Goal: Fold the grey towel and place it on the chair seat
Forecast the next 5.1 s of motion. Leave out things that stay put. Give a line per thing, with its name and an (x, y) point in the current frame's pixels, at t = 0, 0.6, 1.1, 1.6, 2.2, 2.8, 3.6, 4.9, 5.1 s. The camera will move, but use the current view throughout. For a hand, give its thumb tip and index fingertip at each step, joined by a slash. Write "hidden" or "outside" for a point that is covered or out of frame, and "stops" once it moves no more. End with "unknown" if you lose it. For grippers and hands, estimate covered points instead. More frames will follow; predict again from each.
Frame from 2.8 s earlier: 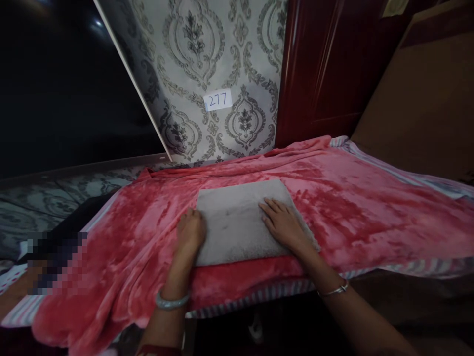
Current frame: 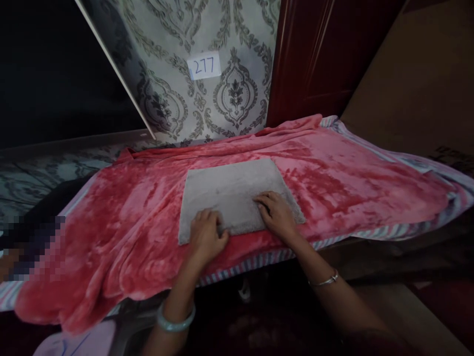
left hand: (224, 229)/(221, 225) (244, 213)/(239, 194) (241, 213)/(237, 195) (217, 211)/(213, 202) (210, 210)/(208, 198) (206, 212)/(211, 208) (185, 200)/(180, 193) (232, 208)/(231, 193) (219, 209)/(213, 194)
right hand: (261, 205)/(250, 201) (260, 205)/(251, 201) (254, 202)/(252, 188) (254, 202)/(253, 188) (254, 202)/(252, 189) (254, 203)/(252, 188) (264, 196)/(261, 184) (265, 194)/(257, 189) (265, 194)/(257, 189)

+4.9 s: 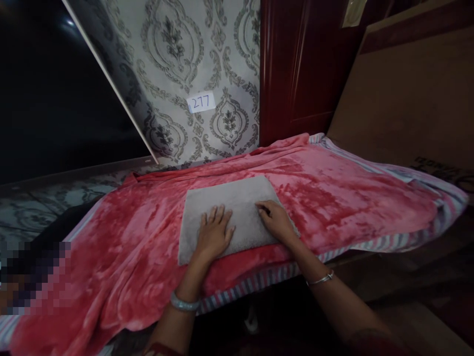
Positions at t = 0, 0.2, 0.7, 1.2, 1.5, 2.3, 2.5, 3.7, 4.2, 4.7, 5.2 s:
grey towel: (230, 214) (230, 214) (230, 214) (230, 214) (230, 214) (230, 214) (230, 214) (226, 219) (227, 219) (220, 214) (221, 208)
left hand: (231, 226)/(229, 211) (218, 228)/(213, 212) (189, 229)/(182, 217) unknown
right hand: (261, 210)/(254, 206) (262, 210)/(254, 206) (262, 209)/(254, 204) (260, 191)/(255, 183) (251, 188)/(245, 184) (252, 192)/(245, 189) (252, 192)/(245, 188) (271, 191)/(270, 183) (263, 194)/(265, 193) (257, 179)/(256, 177) (266, 175)/(263, 171)

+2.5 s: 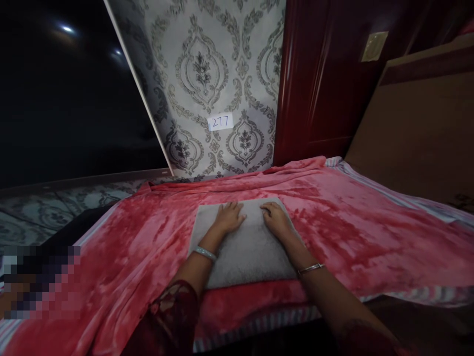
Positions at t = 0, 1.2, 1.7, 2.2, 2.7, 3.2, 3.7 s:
grey towel: (244, 240) (239, 242) (240, 241) (234, 237) (239, 232) (266, 246) (267, 251)
left hand: (240, 213)/(239, 204) (197, 226)/(193, 216) unknown
right hand: (265, 213)/(258, 208) (286, 213)/(285, 205) (278, 217)/(279, 216) (273, 201)/(272, 198) (283, 198)/(280, 194) (315, 228)/(315, 212) (317, 249)/(322, 235)

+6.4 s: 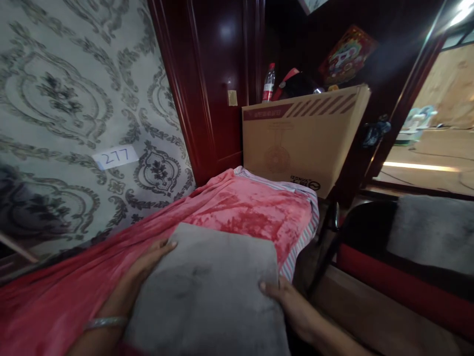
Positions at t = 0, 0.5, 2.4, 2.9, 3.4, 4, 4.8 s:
grey towel: (211, 292) (230, 277) (315, 230) outside outside outside outside
right hand: (262, 285)/(250, 279) (258, 231)/(258, 228) (452, 229)/(421, 211) unknown

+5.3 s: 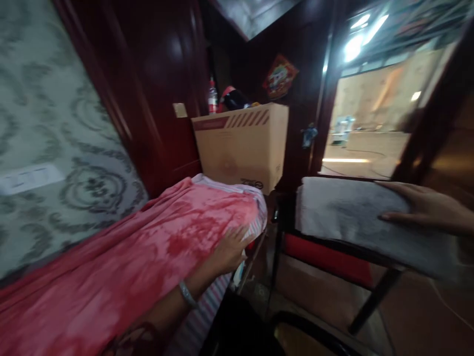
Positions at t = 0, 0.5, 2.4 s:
grey towel: (363, 220) (315, 207) hidden
left hand: (244, 257)/(254, 237) (85, 348)/(89, 321) outside

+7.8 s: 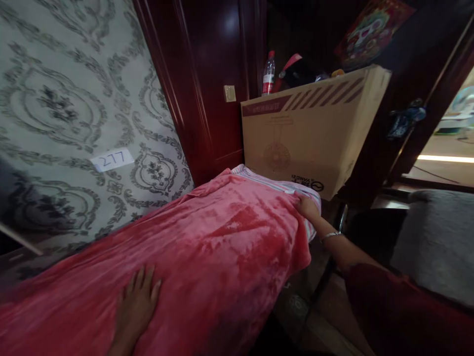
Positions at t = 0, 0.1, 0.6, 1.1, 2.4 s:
pink fleece blanket: (178, 277) (176, 272) (177, 270) (169, 284) (175, 263)
left hand: (152, 282)/(149, 268) (153, 283)/(150, 268) (153, 285)/(148, 271) (154, 286)/(153, 270) (142, 253)/(141, 245)
right hand: (297, 201)/(295, 196) (297, 202)/(295, 198) (302, 199)/(304, 198) (240, 215)/(238, 206) (205, 199)/(202, 198)

